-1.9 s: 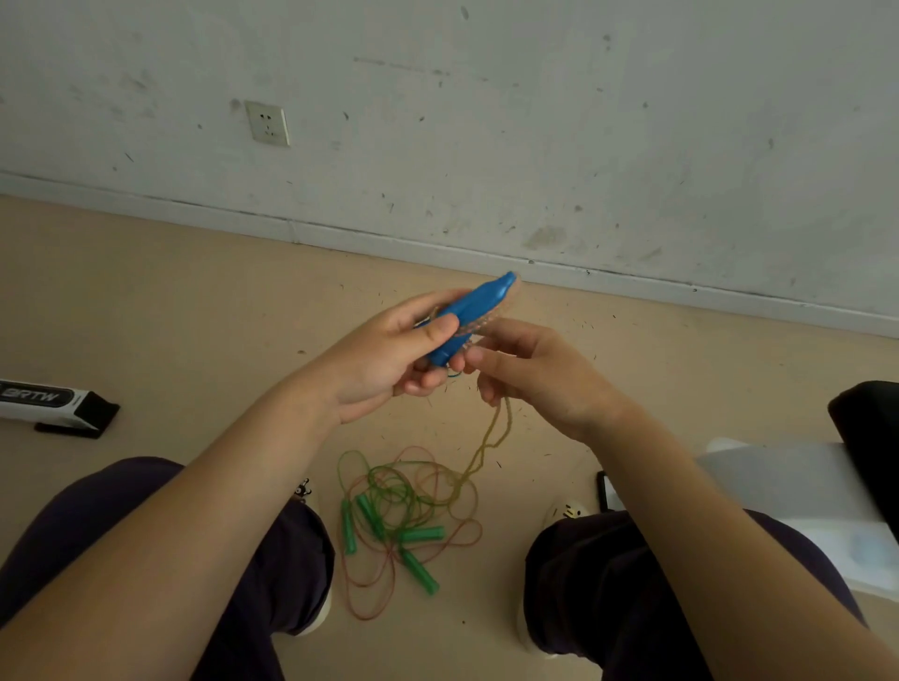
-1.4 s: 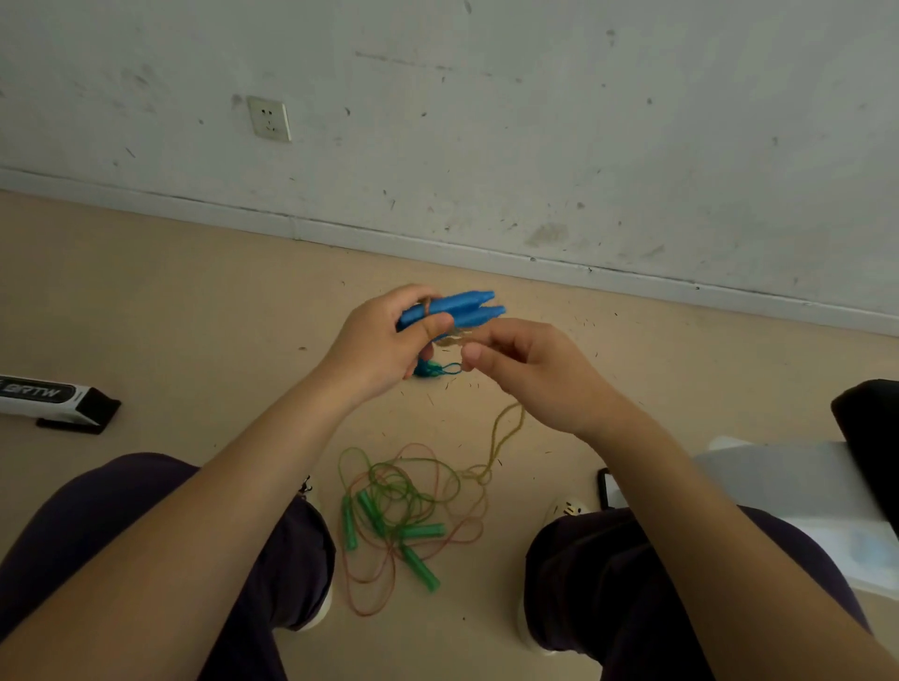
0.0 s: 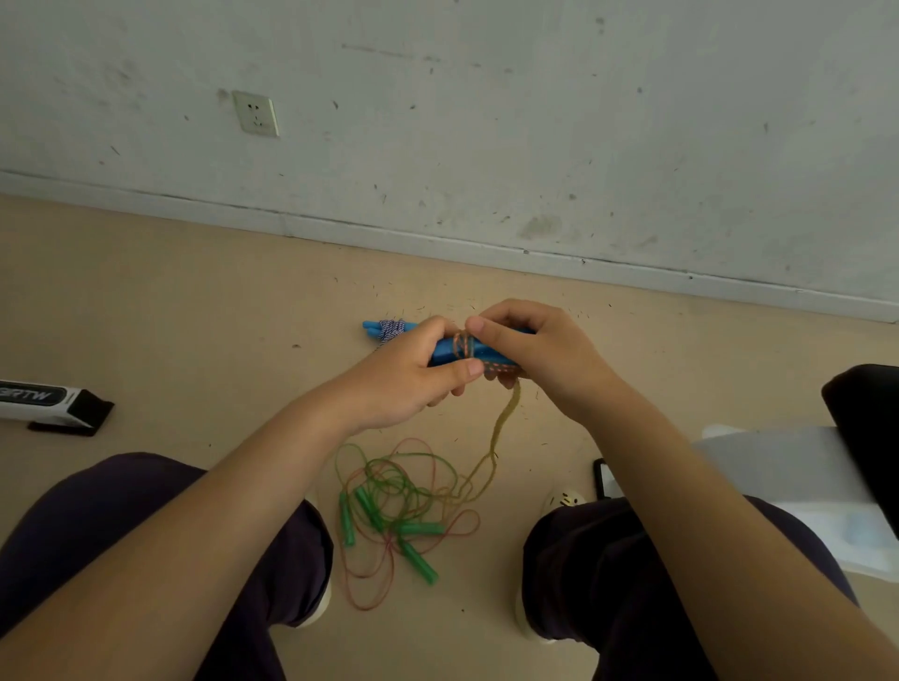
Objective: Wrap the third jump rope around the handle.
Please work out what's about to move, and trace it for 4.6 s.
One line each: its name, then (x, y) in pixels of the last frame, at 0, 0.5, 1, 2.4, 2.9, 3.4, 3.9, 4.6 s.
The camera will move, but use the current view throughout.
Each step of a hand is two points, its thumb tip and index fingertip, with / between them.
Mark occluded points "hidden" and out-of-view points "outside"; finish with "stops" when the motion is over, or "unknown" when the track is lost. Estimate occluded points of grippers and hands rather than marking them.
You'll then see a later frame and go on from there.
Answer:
blue-handled jump rope with orange-green cord: (464, 348) (465, 345) (473, 332) (445, 311) (462, 381) (464, 383) (453, 354) (429, 301)
left hand: (480, 360)/(475, 349) (472, 355)/(484, 314) (463, 329)/(487, 327) (445, 338)/(449, 327) (464, 397)/(466, 392) (472, 395)/(475, 387) (469, 370)/(488, 311) (433, 305)/(423, 289)
right hand: (469, 321)/(469, 337) (476, 332)/(460, 343) (480, 318)/(479, 343) (459, 332)/(486, 366) (458, 362)/(474, 354) (448, 373)/(484, 342) (456, 349)/(462, 344) (445, 344)/(447, 376)

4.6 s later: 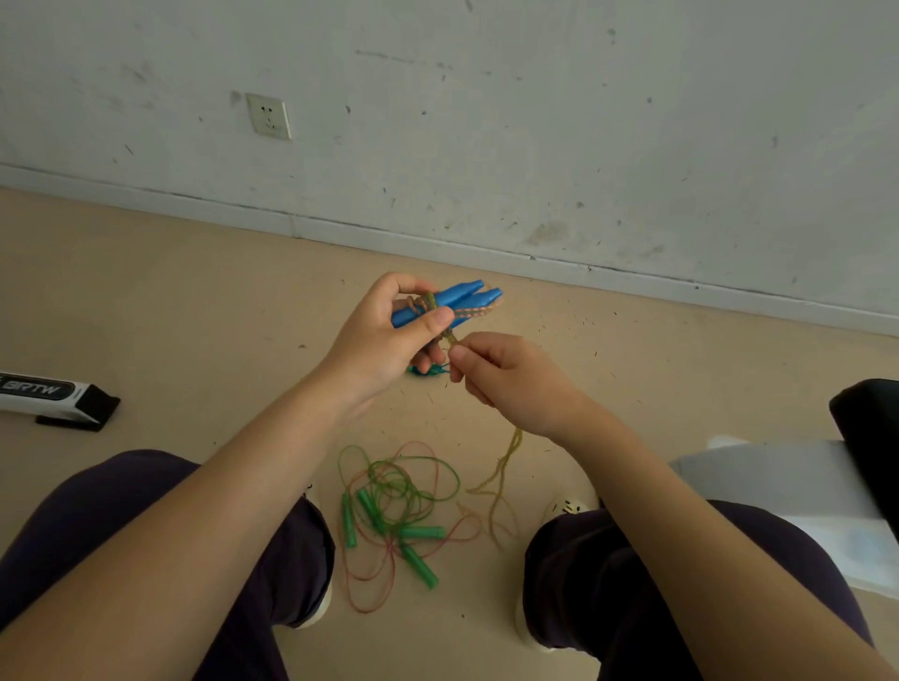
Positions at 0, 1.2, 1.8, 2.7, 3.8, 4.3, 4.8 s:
blue-handled jump rope with orange-green cord: (441, 306) (460, 349) (461, 364) (441, 309) (449, 322) (454, 325) (456, 335)
left hand: (444, 310)/(435, 294) (477, 370)/(472, 339) (476, 390)/(474, 355) (456, 322)/(434, 293) (463, 332)/(458, 308) (469, 320)/(476, 317) (457, 317)/(471, 316)
right hand: (455, 349)/(457, 380) (485, 350)/(475, 349) (469, 365)/(513, 338) (475, 341)/(462, 353) (475, 316)/(473, 361) (470, 313)/(496, 361) (475, 324)/(481, 363)

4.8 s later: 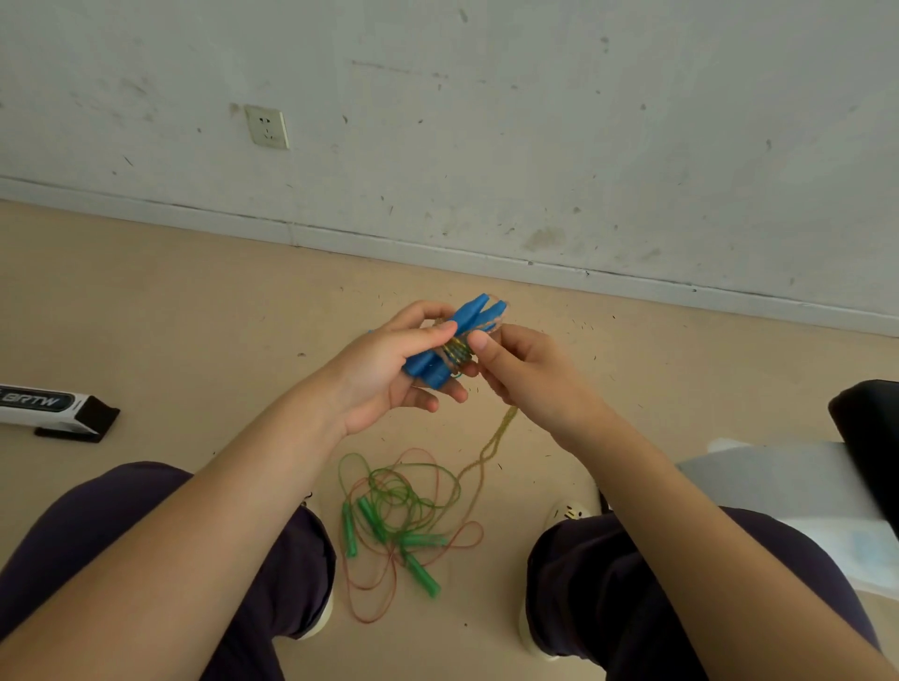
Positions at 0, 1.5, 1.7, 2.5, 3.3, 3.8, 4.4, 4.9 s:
blue-handled jump rope with orange-green cord: (454, 343) (460, 369) (456, 373) (442, 311) (439, 311) (465, 370) (473, 384) (453, 327)
left hand: (455, 325)/(468, 323) (487, 395)/(487, 367) (481, 394)/(474, 370) (453, 330)/(449, 282) (448, 323)/(441, 289) (473, 392)/(489, 350) (495, 407)/(500, 332) (471, 350)/(466, 304)
right hand: (472, 332)/(479, 371) (472, 352)/(483, 356) (465, 358)/(496, 340) (468, 345)/(469, 323) (460, 348)/(454, 375) (480, 357)/(489, 366) (471, 346)/(503, 360) (455, 382)/(462, 340)

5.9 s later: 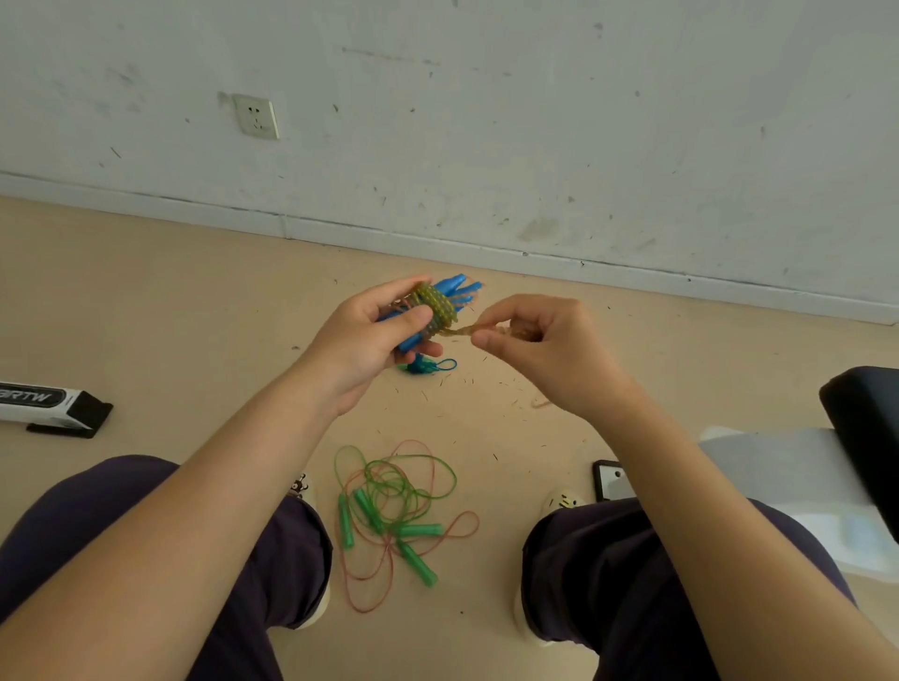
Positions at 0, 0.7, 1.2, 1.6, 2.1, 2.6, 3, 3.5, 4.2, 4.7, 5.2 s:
blue-handled jump rope with orange-green cord: (434, 307) (448, 361) (460, 379) (449, 323) (414, 297) (447, 354) (439, 374) (428, 382) (421, 354) (436, 359) (432, 356)
left hand: (428, 315)/(435, 279) (475, 384)/(484, 342) (471, 393)/(483, 318) (467, 341)/(460, 300) (424, 304)/(411, 279) (461, 366)/(455, 335) (473, 394)/(459, 358) (466, 368)/(435, 357) (447, 338)/(421, 335) (466, 354)/(455, 331) (455, 347)/(451, 331)
right hand: (477, 330)/(479, 334) (453, 355)/(477, 358) (453, 359)/(486, 354) (449, 354)/(458, 327) (451, 345)/(454, 372) (474, 345)/(473, 353) (452, 366)/(470, 369) (488, 328)/(492, 335) (482, 373)/(483, 364) (482, 351)/(488, 338) (472, 341)/(484, 340)

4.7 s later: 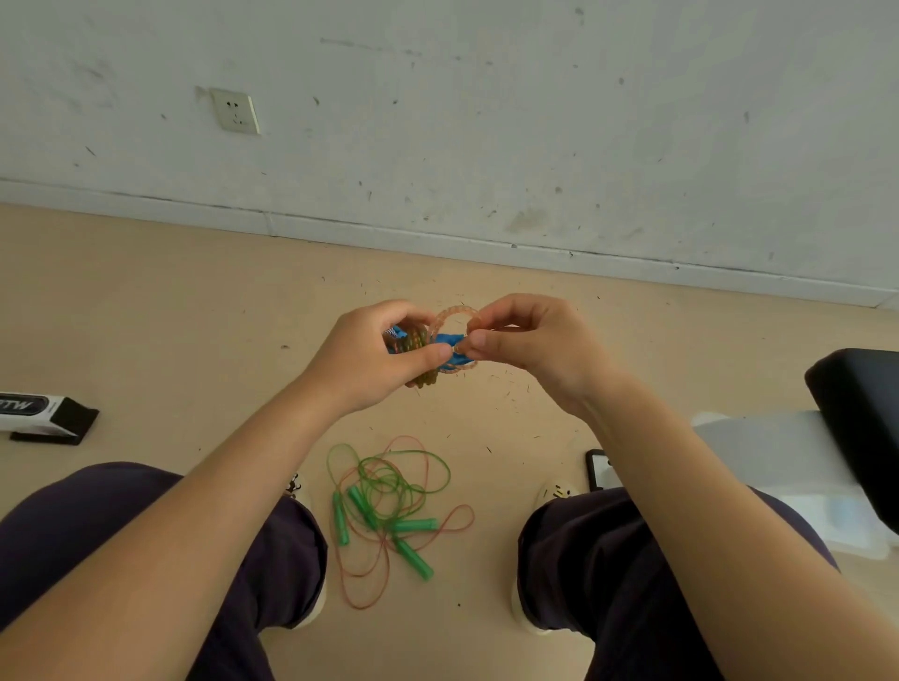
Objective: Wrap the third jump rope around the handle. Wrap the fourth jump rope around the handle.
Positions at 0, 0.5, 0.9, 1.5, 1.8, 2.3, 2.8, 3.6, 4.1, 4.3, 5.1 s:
blue-handled jump rope with orange-green cord: (423, 354) (419, 351) (421, 354) (427, 356) (413, 349) (420, 384) (415, 376) (400, 353) (398, 372) stops
green-handled jump rope with green cord: (386, 491) (386, 491) (386, 491) (386, 491) (386, 491) (386, 491) (386, 491) (386, 491) (386, 491) (386, 491) (422, 393)
green-handled jump rope with pink cord: (388, 538) (388, 538) (388, 538) (388, 538) (388, 538) (388, 538) (388, 538) (388, 538) (388, 538) (388, 538) (413, 408)
left hand: (452, 348)/(441, 325) (441, 341)/(438, 325) (446, 346)/(444, 330) (450, 338)/(451, 325) (440, 326)/(434, 321) (454, 376)/(454, 367) (461, 359)/(446, 377) (401, 345)/(387, 342) (394, 375)/(369, 365) (382, 438)/(351, 433) (419, 384)/(418, 383)
right hand: (469, 344)/(474, 331) (459, 335)/(470, 334) (458, 345)/(472, 335) (452, 342)/(466, 352) (471, 338)/(507, 345) (488, 303)/(509, 308) (505, 289)/(528, 304) (468, 316)/(483, 331) (432, 360)/(452, 357) (420, 433)/(444, 433) (434, 373)/(435, 380)

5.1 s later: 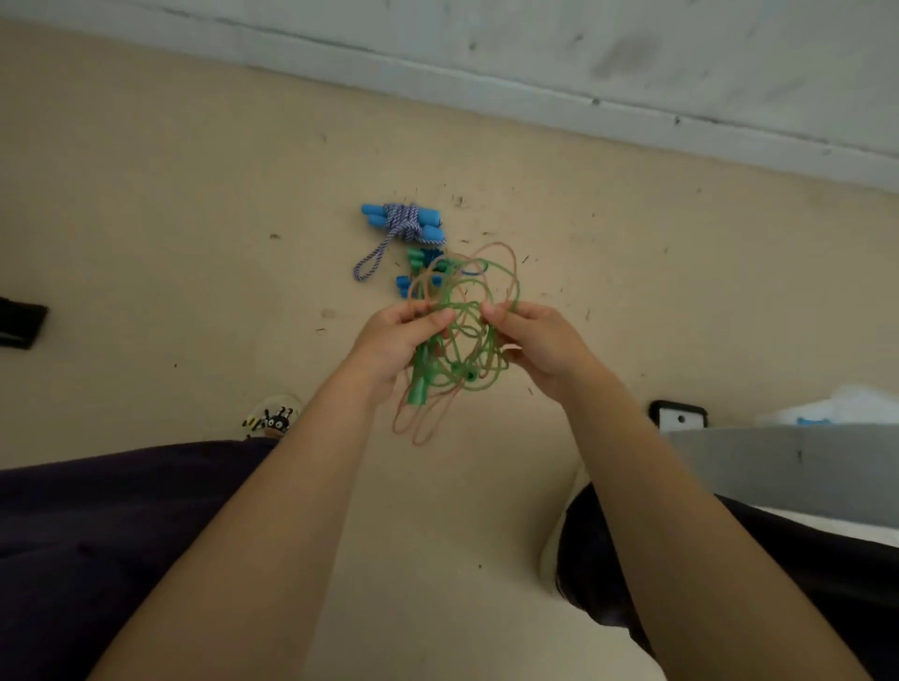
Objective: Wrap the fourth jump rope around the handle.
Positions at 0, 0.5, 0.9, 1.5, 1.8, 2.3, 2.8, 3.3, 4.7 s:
green-handled jump rope with green cord: (457, 337) (601, 339) (540, 472) (623, 595) outside (594, 655) (573, 668) (563, 610) (410, 363)
green-handled jump rope with pink cord: (442, 358) (530, 538) outside outside outside outside outside outside outside
left hand: (452, 322)/(451, 320) (431, 179)/(372, 189) (429, 345)/(421, 295) (528, 393)/(491, 442) (372, 278)/(408, 358) (462, 395)/(450, 365) (444, 311)/(416, 415) (595, 539)/(571, 460) (365, 361)/(360, 400)
right hand: (477, 309)/(477, 320) (852, 174)/(816, 192) (753, 353)/(712, 400) (824, 218)/(787, 300) (757, 352)/(709, 357) (687, 300)/(667, 368) (594, 368)/(616, 449) (577, 428)/(562, 424) (656, 324)/(670, 344)

